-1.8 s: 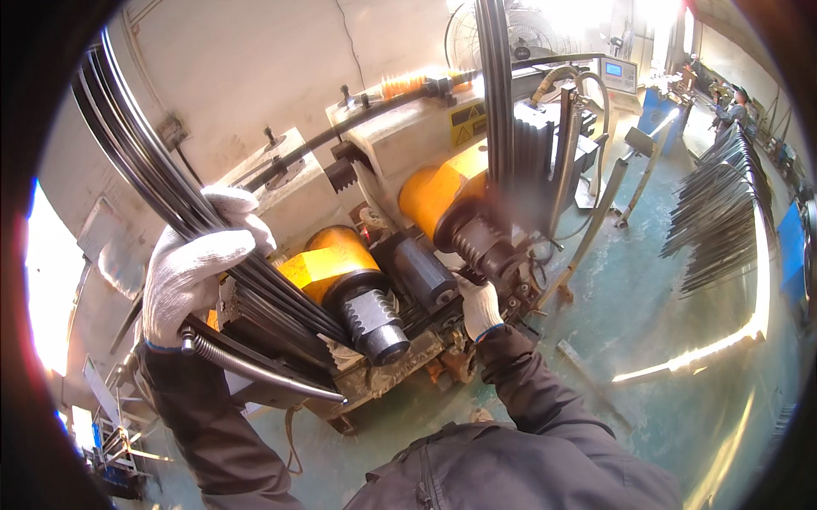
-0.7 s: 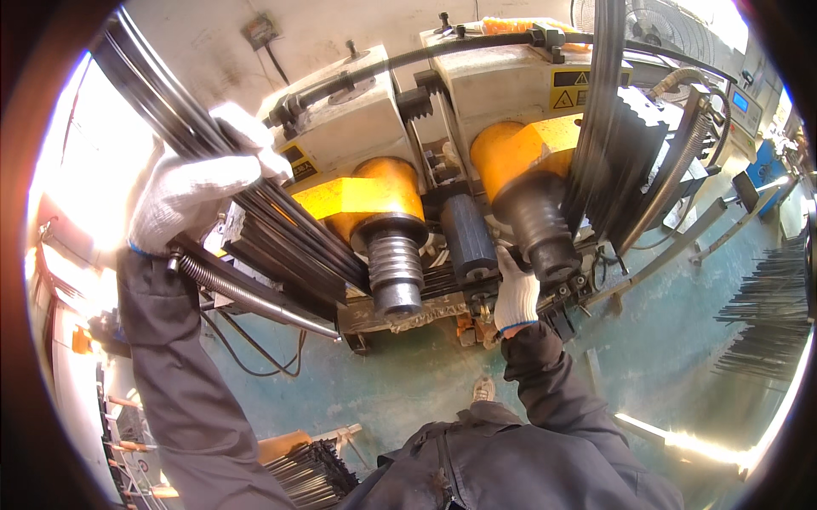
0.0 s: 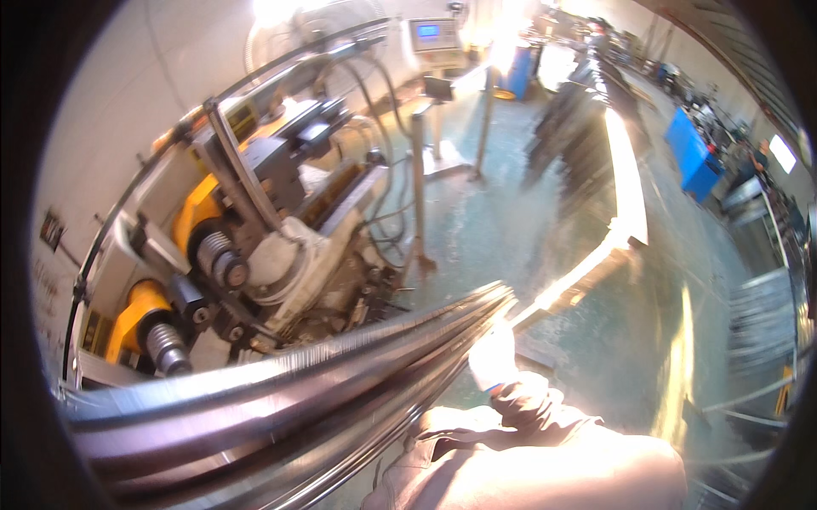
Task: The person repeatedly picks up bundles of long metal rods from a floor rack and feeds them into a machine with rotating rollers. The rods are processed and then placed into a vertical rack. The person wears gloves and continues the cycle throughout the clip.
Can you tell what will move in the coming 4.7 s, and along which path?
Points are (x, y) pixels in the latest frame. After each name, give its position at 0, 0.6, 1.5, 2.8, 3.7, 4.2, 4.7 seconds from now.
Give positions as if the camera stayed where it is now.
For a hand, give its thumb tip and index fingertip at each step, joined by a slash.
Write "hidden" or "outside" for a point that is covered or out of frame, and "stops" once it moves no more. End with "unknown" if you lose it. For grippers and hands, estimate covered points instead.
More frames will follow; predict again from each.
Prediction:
bundle of black metal rods: (492, 319) (641, 197) hidden hidden hidden hidden hidden
right hand: (467, 331)/(467, 325) (637, 205)/(642, 198) (501, 405)/(494, 397) outside outside (413, 459)/(404, 438) (378, 384)/(386, 379)

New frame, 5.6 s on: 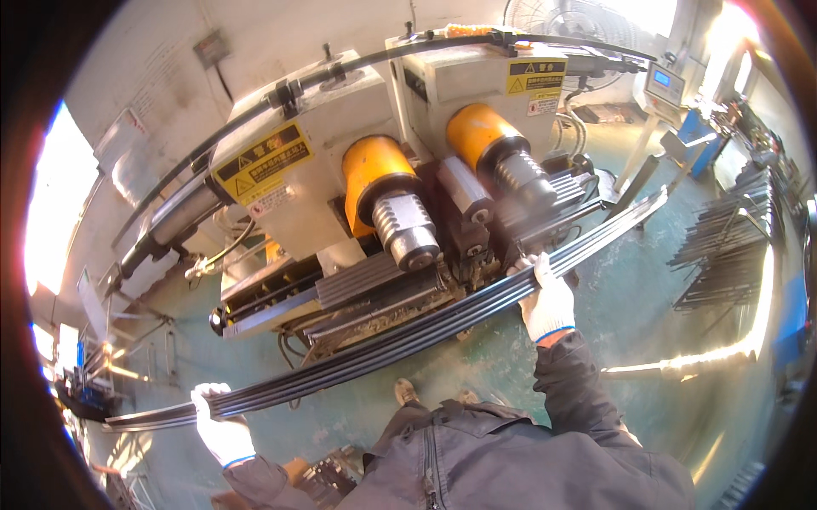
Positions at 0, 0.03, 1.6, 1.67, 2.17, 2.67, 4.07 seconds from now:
bundle of black metal rods: (428, 329) (427, 323) (473, 253) (473, 253) (487, 266) (442, 250) (437, 231)
left hand: (191, 392)/(205, 394) (192, 387)/(206, 390) (221, 322)/(232, 318) (225, 322)/(237, 317) (262, 314)/(271, 305) (178, 355)/(184, 350) (153, 385)/(164, 369)
right hand: (543, 258)/(533, 257) (539, 254)/(527, 253) (485, 254)/(487, 256) (486, 253)/(488, 257) (516, 242)/(508, 241) (528, 321)/(521, 319) (450, 362)/(450, 373)

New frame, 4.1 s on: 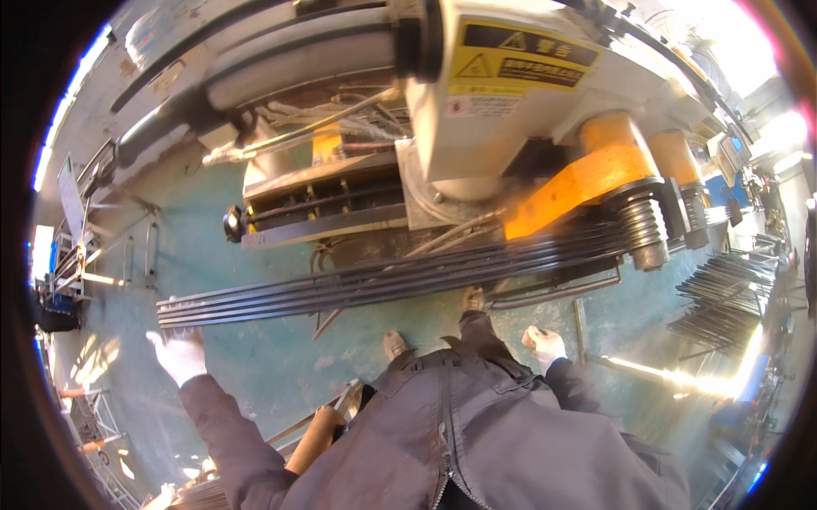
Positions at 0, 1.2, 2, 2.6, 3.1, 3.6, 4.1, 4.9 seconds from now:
bundle of black metal rods: (638, 232) (587, 235) (580, 224) (604, 228) (605, 233) (606, 236) (606, 237) (598, 238)
left hand: (151, 330)/(165, 303) (373, 290)/(388, 291) (270, 294)/(286, 250) (704, 33)/outside (773, 134)/(764, 110) (778, 141)/(766, 116) (778, 140)/(760, 107) (778, 122)/(760, 93)
right hand: (530, 327)/(526, 337) (581, 324)/(577, 329) (657, 228)/(643, 219) (650, 215)/(645, 201) (649, 223)/(647, 203) (655, 212)/(650, 201) (650, 213)/(646, 203) (637, 211)/(634, 203)

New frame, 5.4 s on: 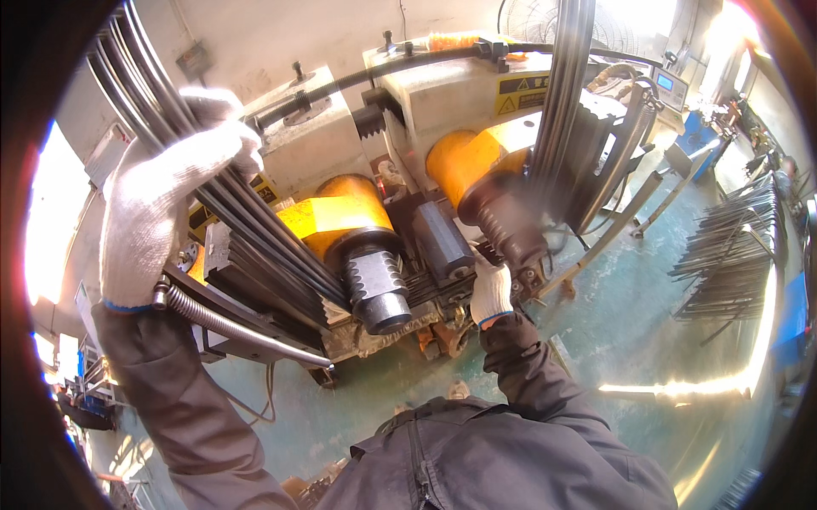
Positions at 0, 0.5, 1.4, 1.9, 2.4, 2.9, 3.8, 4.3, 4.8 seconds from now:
bundle of black metal rods: (756, 232) (756, 232) (756, 232) (756, 232) (756, 232) (756, 232) (756, 232) (757, 258) (759, 258)
bundle of black metal rods: (437, 293) (434, 283) (620, 395) (762, 381) (761, 313) (764, 298) (768, 304) (769, 283) (767, 268)
left hand: (220, 135)/(229, 109) (209, 143)/(217, 119) (197, 508)/(179, 492) (550, 457)/(557, 454) (640, 421)/(637, 425) (657, 310)/(656, 309) (725, 207)/(723, 212) (772, 248)/(772, 247) (773, 235)/(773, 235)
right hand: (468, 248)/(467, 242) (466, 251)/(464, 245) (594, 362)/(588, 361) (761, 386)/(760, 388) (770, 322)/(768, 318) (771, 310)/(771, 308) (766, 305)/(768, 316) (771, 283)/(773, 295) (770, 273)/(773, 287)

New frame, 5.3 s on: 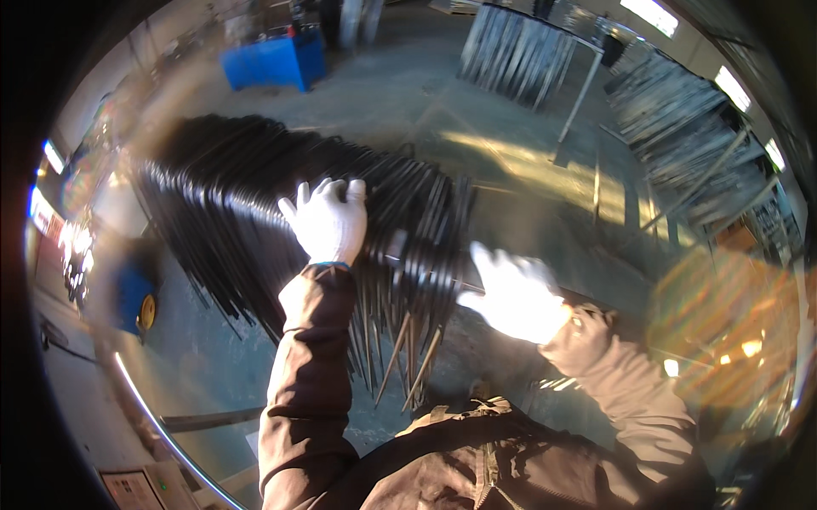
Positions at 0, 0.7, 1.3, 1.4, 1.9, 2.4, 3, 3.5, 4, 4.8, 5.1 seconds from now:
bundle of black metal rods: hidden hidden hidden hidden hidden (741, 363) (732, 365) (740, 369) (729, 387) (739, 435) (729, 469)
left hand: (362, 184)/(346, 185) (526, 237)/(514, 230) (719, 377)/(722, 369) (717, 390)/(721, 385) (717, 337)/(715, 339) (760, 340)/(760, 338) (755, 343)/(756, 341) (760, 353)/(762, 353) (729, 382)/(726, 386) (757, 429)/(755, 431) (754, 459)/(752, 462)
right hand: (467, 300)/(479, 248) (673, 362)/(695, 338) (722, 371)/(734, 363) (721, 367)/(731, 356) (701, 402)/(701, 406) (715, 373)/(716, 386) (708, 383)/(705, 388) (723, 386)/(719, 389) (706, 434)/(701, 443) (670, 483)/(661, 487) (678, 495)/(676, 498)

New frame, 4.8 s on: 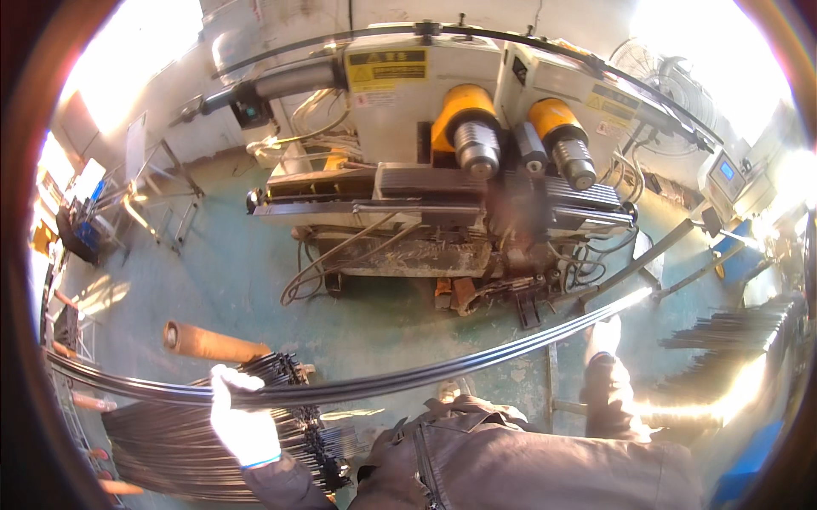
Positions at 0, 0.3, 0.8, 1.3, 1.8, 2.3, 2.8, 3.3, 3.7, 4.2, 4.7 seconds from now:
bundle of black metal rods: (332, 390) (412, 301) (445, 219) (493, 194) (511, 201) (513, 218) (500, 204) (476, 172) (462, 179) (513, 226) (514, 147)
left hand: (213, 375)/(224, 372) (265, 276)/(277, 271) (226, 198)/(238, 206) (284, 186)/(296, 189) (270, 173)/(284, 173) (295, 174)/(310, 175) (333, 177)/(347, 179) (236, 187)/(249, 185) (187, 198)/(192, 198) (183, 203)/(192, 207) (257, 246)/(263, 260)
right hand: (584, 311)/(586, 307) (559, 284)/(553, 279) (571, 222)/(565, 217) (543, 194)/(536, 192) (522, 219)/(530, 220) (547, 234)/(531, 239) (518, 270)/(505, 280) (510, 326)/(504, 335) (475, 344)/(468, 353) (491, 299)/(488, 311) (419, 217)/(402, 203)

